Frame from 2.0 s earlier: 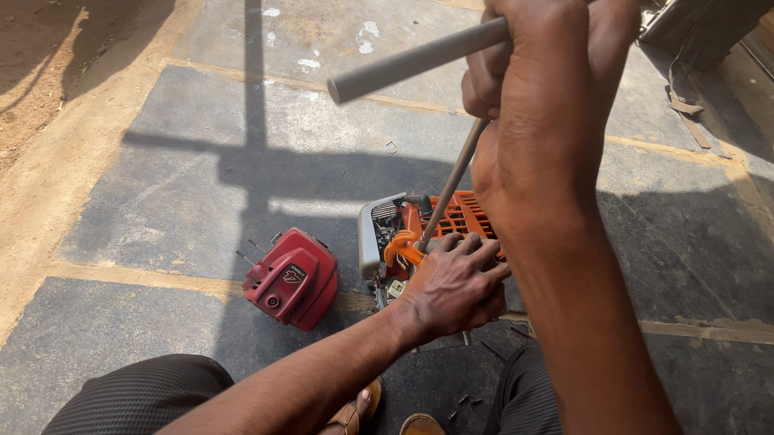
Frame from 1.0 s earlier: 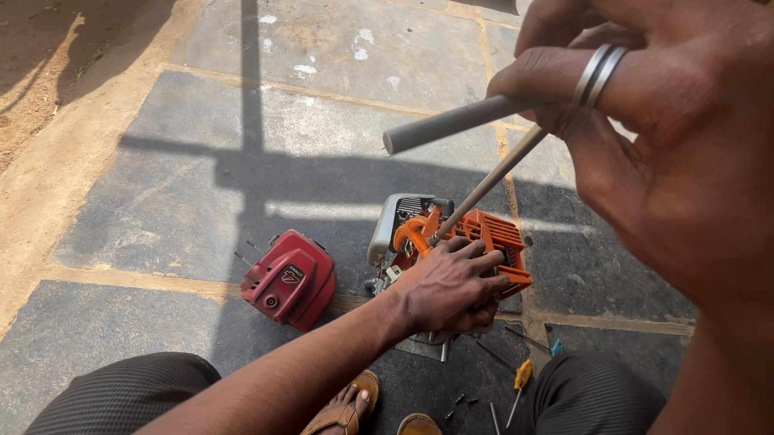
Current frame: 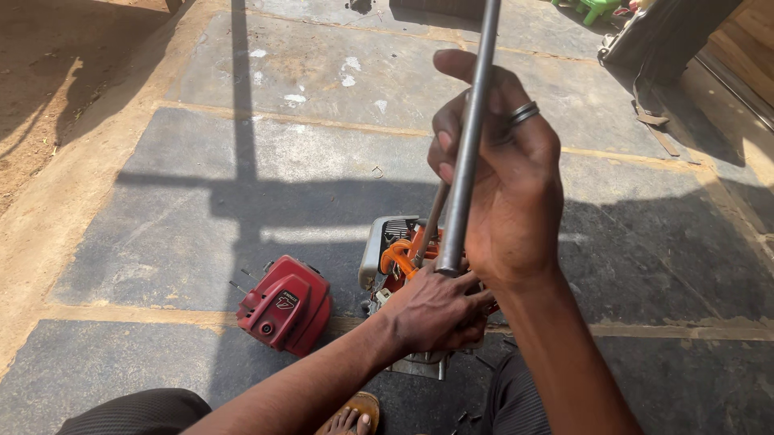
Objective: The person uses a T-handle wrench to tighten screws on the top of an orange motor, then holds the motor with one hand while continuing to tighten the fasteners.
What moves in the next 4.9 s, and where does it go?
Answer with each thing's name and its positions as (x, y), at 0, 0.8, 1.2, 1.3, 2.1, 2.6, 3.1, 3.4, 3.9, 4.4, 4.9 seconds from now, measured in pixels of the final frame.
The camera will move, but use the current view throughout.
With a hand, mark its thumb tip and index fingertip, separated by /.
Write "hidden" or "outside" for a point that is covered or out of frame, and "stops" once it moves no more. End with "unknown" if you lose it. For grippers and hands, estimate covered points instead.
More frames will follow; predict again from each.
metal T-handle wrench: (457, 167) (446, 158) (490, 188) (487, 173) (494, 185) (474, 145) (501, 177) (517, 186) (521, 172) (490, 167) (520, 161)
right hand: (501, 92)/(446, 86) (474, 108)/(434, 100) (615, 98)/(479, 192) (598, 91)/(489, 176) (576, 84)/(499, 161) (556, 127)/(465, 120) (557, 117)/(489, 120) (458, 129)/(495, 123) (577, 91)/(532, 167) (508, 141)/(458, 120) (596, 122)/(516, 133)

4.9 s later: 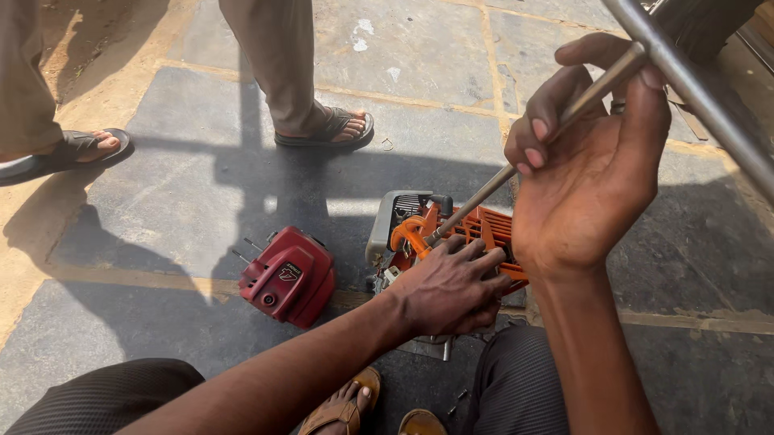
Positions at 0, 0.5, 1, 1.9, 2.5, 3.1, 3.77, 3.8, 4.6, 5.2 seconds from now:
metal T-handle wrench: (551, 133) (561, 154) (542, 134) (541, 139) (546, 138) (561, 145) (541, 162) (539, 156) (529, 114) (574, 143)
left hand: (490, 314)/(504, 285) (490, 313)/(504, 281) (491, 316)/(515, 280) (490, 315)/(516, 282) (488, 315)/(513, 280) (494, 311)/(520, 279) (491, 311)/(518, 279) (490, 310)/(516, 278) (394, 256)/(394, 253) (437, 219)/(432, 223)
right hand: (647, 88)/(549, 101) (694, 85)/(552, 162) (637, 107)/(528, 137) (596, 128)/(527, 109) (654, 95)/(515, 145) (670, 82)/(554, 151) (609, 62)/(573, 102) (632, 68)/(564, 100) (564, 76)/(529, 96) (624, 97)/(587, 120)

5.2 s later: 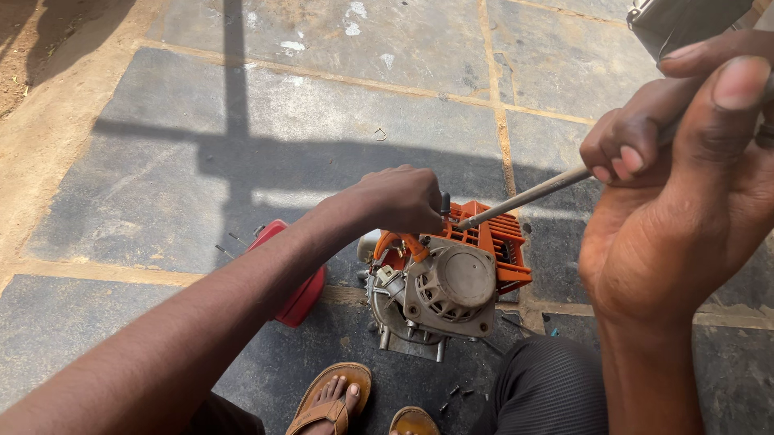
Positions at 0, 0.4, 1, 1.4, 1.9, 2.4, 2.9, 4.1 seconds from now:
metal T-handle wrench: (617, 160) (667, 181) (698, 206) (695, 208) (689, 205) (684, 212) (698, 252) (672, 241)
left hand: (438, 223)/(432, 227) (423, 233)/(424, 230) (418, 239)/(416, 235) (417, 229)/(421, 224) (420, 231)/(415, 233) (420, 232)/(414, 232) (472, 216)/(469, 237) (435, 381)/(429, 377)
right hand: (690, 111)/(632, 133) (720, 152)/(674, 165) outside/(731, 191) outside/(723, 193) outside/(721, 190) outside/(723, 188) outside/(773, 255) (727, 199)/(695, 210)

